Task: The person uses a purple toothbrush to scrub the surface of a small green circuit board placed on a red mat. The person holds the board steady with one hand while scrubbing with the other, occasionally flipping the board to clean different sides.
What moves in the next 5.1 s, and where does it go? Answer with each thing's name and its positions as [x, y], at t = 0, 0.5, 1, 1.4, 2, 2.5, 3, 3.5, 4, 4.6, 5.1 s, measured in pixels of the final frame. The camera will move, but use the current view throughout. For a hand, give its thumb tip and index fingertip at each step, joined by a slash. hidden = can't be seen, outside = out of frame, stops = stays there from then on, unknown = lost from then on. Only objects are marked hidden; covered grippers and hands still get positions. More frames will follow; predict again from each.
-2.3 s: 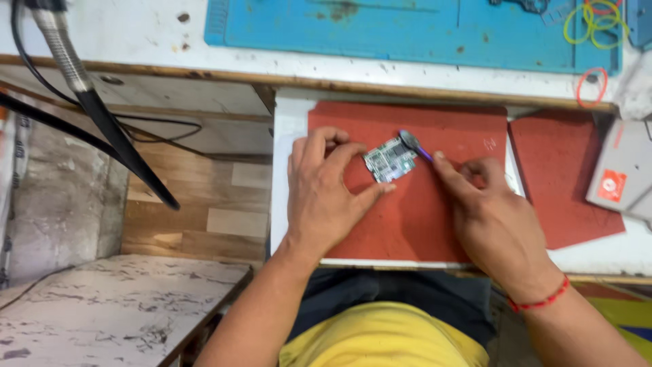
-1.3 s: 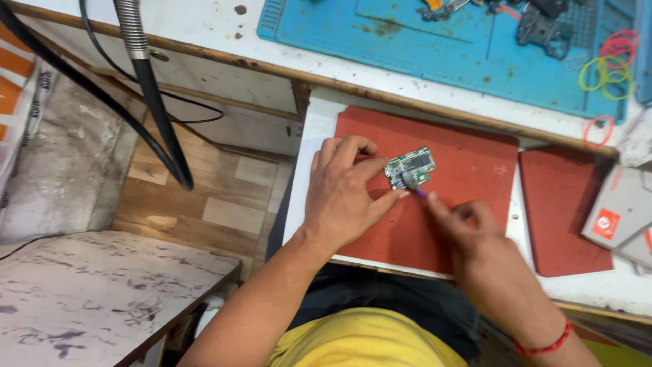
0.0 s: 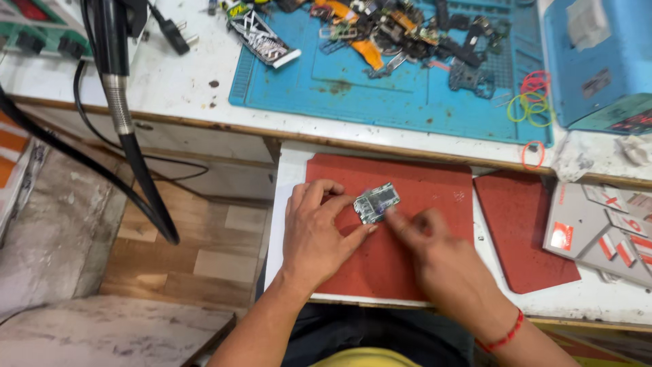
purple toothbrush: [386, 210] [379, 214] [382, 226] [370, 221] [393, 192] [387, 198] [379, 208] [373, 207] [377, 221] [393, 213] [371, 216]
left hand: [371, 230]/[354, 202] [368, 231]/[351, 197] [370, 230]/[346, 186] [369, 228]/[352, 200] [369, 229]/[352, 201] [370, 225]/[353, 195] [369, 225]/[354, 195] [369, 225]/[353, 191] [370, 223]/[352, 187] [371, 222]/[356, 192] [370, 227]/[354, 195]
right hand: [421, 247]/[391, 206] [424, 247]/[391, 206] [425, 257]/[392, 217] [422, 249]/[391, 206] [421, 242]/[392, 201] [421, 245]/[393, 205] [422, 239]/[394, 200] [411, 236]/[382, 202] [428, 251]/[388, 209] [434, 254]/[403, 208] [422, 242]/[385, 203]

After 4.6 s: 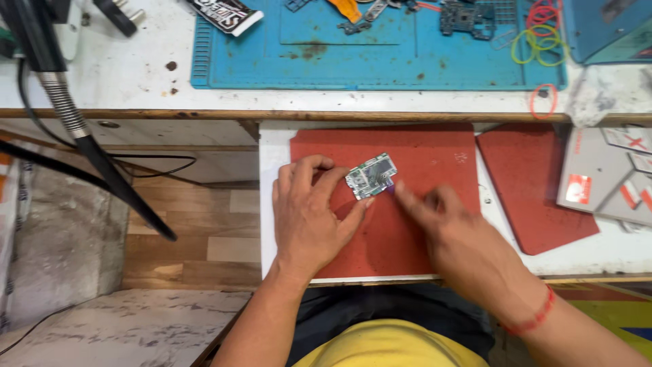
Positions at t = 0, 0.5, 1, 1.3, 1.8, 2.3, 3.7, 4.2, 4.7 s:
purple toothbrush: [390, 188] [366, 194] [368, 194] [397, 164] [392, 160] [387, 173] [352, 194] [348, 202] [366, 213]
left hand: [366, 201]/[346, 170] [365, 206]/[344, 175] [364, 209]/[343, 175] [369, 207]/[343, 178] [369, 210]/[344, 178] [366, 209]/[340, 172] [326, 228]/[339, 194] [322, 234]/[329, 200] [329, 252]/[340, 213]
right hand: [439, 227]/[401, 181] [424, 216]/[380, 179] [427, 212]/[387, 177] [441, 203]/[398, 164] [436, 201]/[392, 162] [429, 214]/[390, 178] [386, 191]/[380, 153] [389, 190]/[381, 153] [394, 180]/[381, 155]

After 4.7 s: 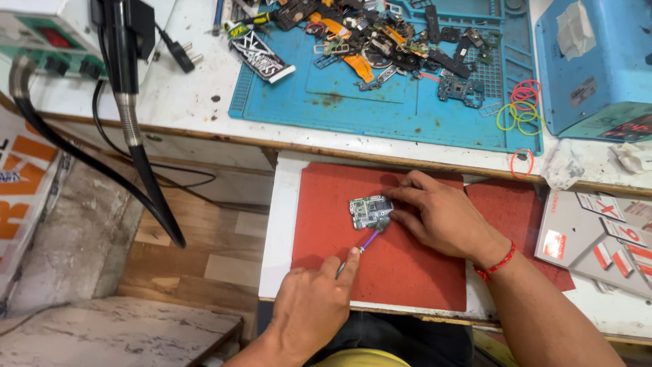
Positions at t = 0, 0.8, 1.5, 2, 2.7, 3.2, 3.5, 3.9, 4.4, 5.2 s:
purple toothbrush: [367, 243] [345, 222] [354, 220] [359, 236] [363, 240] [352, 235] [344, 219] [350, 232] [347, 225] [350, 233]
left hand: [328, 274]/[343, 239] [327, 260]/[337, 229] [325, 261]/[339, 230] [327, 265]/[339, 235] [328, 270]/[343, 239] [326, 270]/[343, 241] [322, 261]/[335, 233] [329, 268]/[344, 238] [326, 271]/[340, 239] [324, 271]/[339, 240]

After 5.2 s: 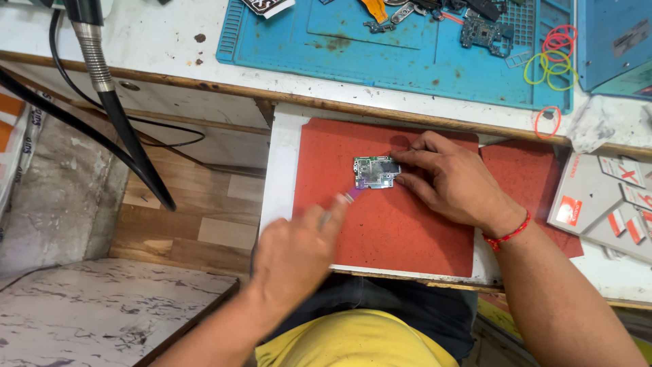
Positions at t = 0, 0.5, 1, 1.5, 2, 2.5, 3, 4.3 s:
purple toothbrush: [352, 194] [443, 220] [388, 178] [377, 186] [392, 160] [386, 159] [377, 177] hidden
left hand: [326, 233]/[342, 201] [392, 251]/[395, 251] [370, 196]/[352, 155] [367, 196]/[349, 147] [364, 194]/[347, 165] [364, 196]/[348, 167] [366, 194]/[356, 159] [367, 194]/[354, 159]
right hand: [401, 181]/[396, 157] [429, 218]/[414, 217] [420, 224]/[392, 178] [409, 232]/[380, 185] [421, 202]/[403, 162] [420, 193]/[391, 160] [417, 210]/[381, 174] [431, 204]/[426, 166]

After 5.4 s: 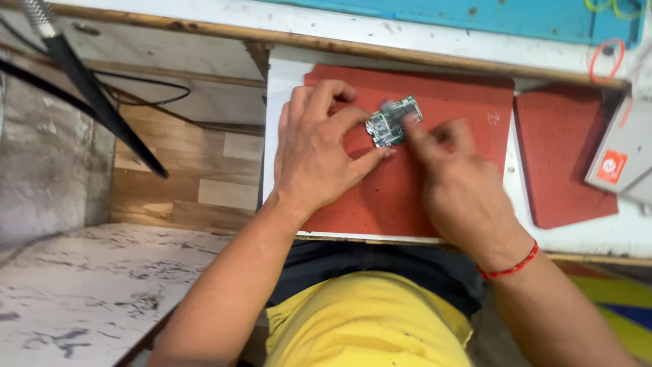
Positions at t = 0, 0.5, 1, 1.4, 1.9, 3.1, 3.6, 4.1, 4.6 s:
purple toothbrush: [404, 118] [393, 129] [402, 114] [416, 127] [413, 100] [420, 110] [414, 125] [424, 109] [413, 109]
right hand: [435, 175]/[405, 129] [442, 173]/[408, 122] [440, 153]/[414, 109] [451, 165]/[427, 107] [443, 147]/[408, 101] [449, 170]/[420, 112] [451, 159]/[425, 109] [455, 157]/[424, 103] [450, 162]/[410, 114]

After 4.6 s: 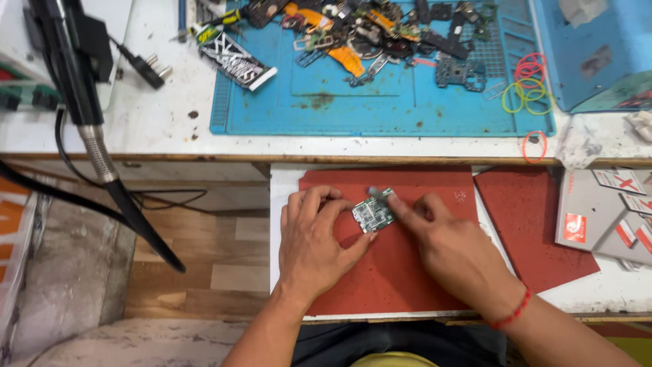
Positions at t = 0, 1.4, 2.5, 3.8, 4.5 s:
purple toothbrush: [387, 199] [385, 215] [407, 200] [372, 210] [359, 220]
left hand: [370, 238]/[348, 209] [371, 236]/[349, 209] [369, 238]/[353, 207] [365, 236]/[349, 204] [370, 234]/[373, 218]
right hand: [425, 241]/[385, 203] [421, 244]/[385, 212] [434, 243]/[403, 202] [410, 238]/[377, 205] [377, 251]/[375, 215]

